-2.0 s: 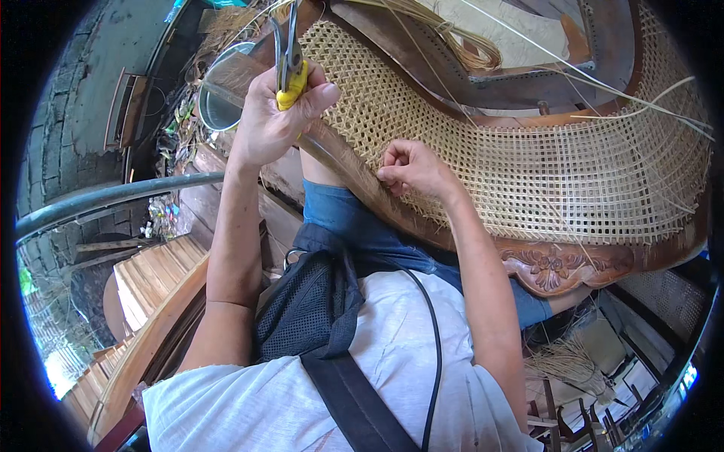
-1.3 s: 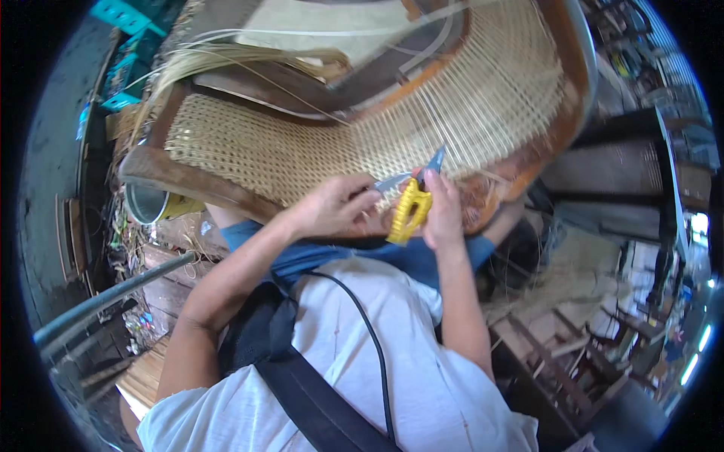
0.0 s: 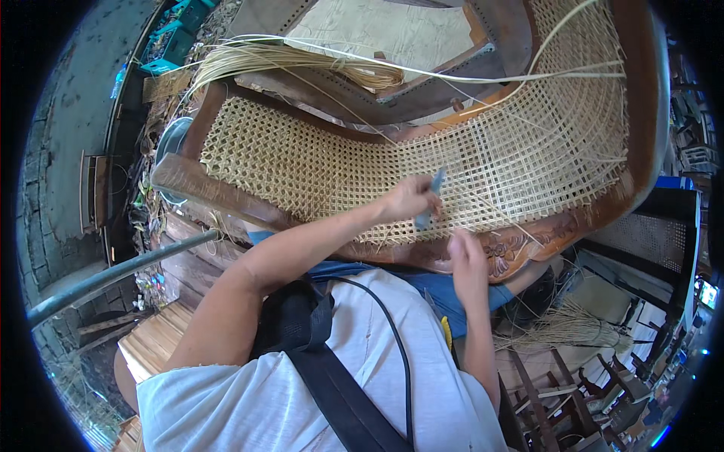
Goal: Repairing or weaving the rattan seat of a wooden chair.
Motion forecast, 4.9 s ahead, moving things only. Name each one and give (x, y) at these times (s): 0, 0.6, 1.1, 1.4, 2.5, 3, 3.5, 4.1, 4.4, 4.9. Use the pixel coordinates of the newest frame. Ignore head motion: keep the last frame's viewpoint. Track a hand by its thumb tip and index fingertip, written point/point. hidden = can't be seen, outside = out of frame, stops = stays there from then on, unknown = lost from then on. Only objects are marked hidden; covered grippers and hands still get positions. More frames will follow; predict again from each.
yellow-handled pliers: (446, 332) (437, 227) (396, 174) (392, 176) (448, 339) stops
flat pointed metal weaving tool: (430, 199) (392, 129) (393, 128) (392, 126) (508, 275) (518, 258) (485, 252) (424, 226) (395, 227) (569, 338)
long thin rattan strand: (518, 227) (518, 227) (518, 227) (518, 227) (518, 227) (513, 196) (508, 162) (496, 165) (490, 161) (524, 230)
left hand: (436, 198)/(440, 194) (394, 138)/(388, 134) (391, 143)/(385, 139) (391, 142)/(385, 139) (508, 245)/(511, 245) (495, 185)/(491, 188) (482, 163)/(481, 171) (480, 161)/(476, 171) (470, 158)/(471, 167) (445, 215)/(447, 209)
right hand: (457, 242)/(456, 230) (426, 230)/(432, 220) (388, 160)/(388, 166) (384, 157)/(384, 163) (492, 291)/(518, 270) (509, 264)/(521, 253) (482, 249)/(505, 241) (421, 233)/(428, 242) (398, 238)/(405, 237) (605, 333)/(612, 316)

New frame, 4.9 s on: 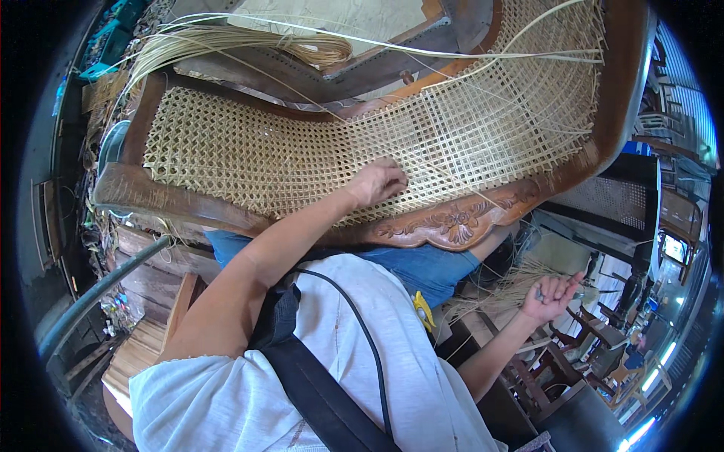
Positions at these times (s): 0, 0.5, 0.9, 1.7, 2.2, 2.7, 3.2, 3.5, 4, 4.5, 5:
flat pointed metal weaving tool: (541, 294) (512, 280) (521, 273) (442, 175) (437, 171) (439, 172) (437, 167) (446, 172) (447, 177) (447, 182) (443, 176)
long thin rattan strand: (481, 195) (478, 196) (470, 204) (434, 165) (431, 161) (435, 167) (439, 168) (439, 169) (487, 197) (441, 166) (438, 169)
left hand: (400, 189)/(403, 182) (431, 301)/(437, 305) (455, 196)/(457, 185) (418, 148)/(419, 150) (418, 144)/(415, 142) (420, 148)/(421, 149) (427, 159)/(427, 156) (425, 161)/(421, 159) (436, 171)/(435, 166) (432, 151)/(430, 153) (428, 157)/(427, 156)
right hand: (575, 287)/(579, 270) (540, 265)/(533, 248) (536, 259)/(526, 245) (448, 177)/(452, 180) (441, 174)/(444, 178) (442, 174)/(445, 176) (439, 178)/(447, 174) (449, 172)/(459, 180) (502, 203)/(509, 213) (452, 187)/(456, 184) (450, 179)/(452, 181)

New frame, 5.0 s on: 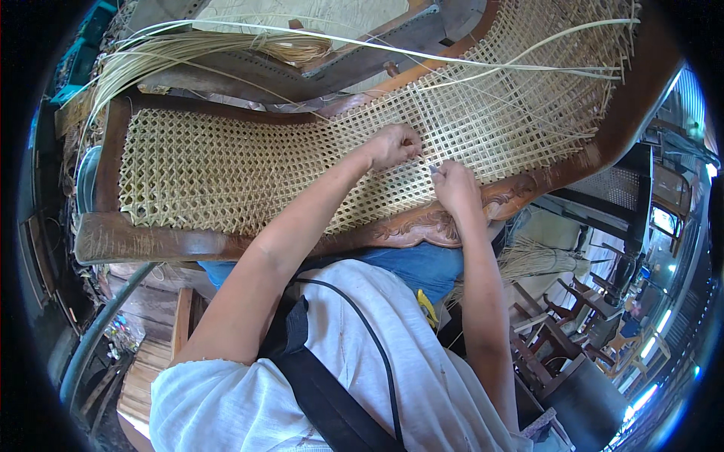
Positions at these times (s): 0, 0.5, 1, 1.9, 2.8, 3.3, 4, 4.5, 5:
flat pointed metal weaving tool: (436, 171) (437, 167) (439, 164) (491, 175) (446, 172) (445, 162) (487, 174) (453, 174) (455, 172)
long thin rattan strand: (428, 160) (422, 149) (429, 152) (477, 176) (437, 164) (439, 166) (476, 176) (446, 167) (441, 168)
left hand: (418, 151)/(417, 150) (410, 150)/(405, 152) (422, 159)/(424, 152) (467, 175)/(464, 176) (430, 152)/(424, 152) (437, 162)/(432, 158) (468, 176)/(469, 176) (438, 155)/(432, 157) (432, 169)/(436, 166)
right hand: (444, 174)/(445, 175) (436, 165)/(434, 162) (435, 175)/(444, 174) (481, 182)/(489, 183) (452, 176)/(453, 174) (447, 177)/(455, 173) (483, 186)/(494, 185) (459, 180)/(463, 176) (445, 174)/(451, 177)

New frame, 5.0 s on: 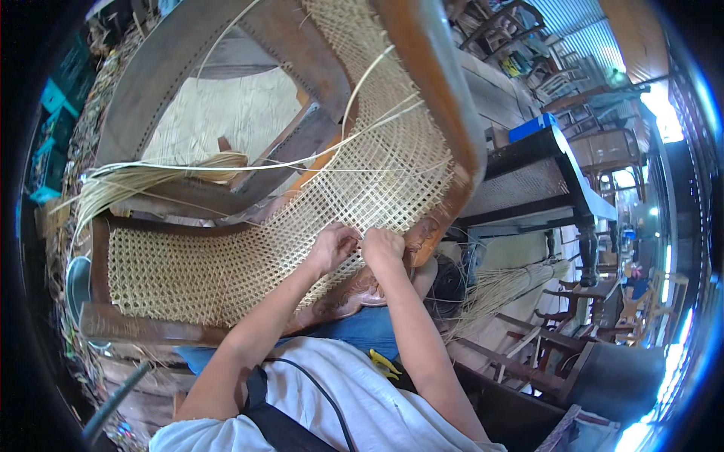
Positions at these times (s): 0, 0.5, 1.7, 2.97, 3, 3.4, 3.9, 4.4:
flat pointed metal weaving tool: (371, 237) (373, 234) (377, 244) (365, 234) (366, 236) (379, 231) (405, 239) (388, 244)
long thin rattan strand: (360, 238) hidden (371, 237) (365, 242) (366, 244) (376, 242) (391, 236) (381, 241)
left hand: (352, 242)/(354, 238) (356, 240)/(359, 236) (361, 230)/(357, 234) (359, 242)/(360, 239) (359, 243)/(359, 239) (366, 241)/(366, 238) (381, 234)/(382, 234) (376, 233)/(370, 237)
right hand: (364, 242)/(372, 243) (370, 246)/(382, 239) (386, 247)/(388, 246) (379, 248)/(383, 244) (379, 250)/(382, 245) (385, 241)/(393, 239) (401, 245)/(408, 243) (394, 248)/(399, 248)

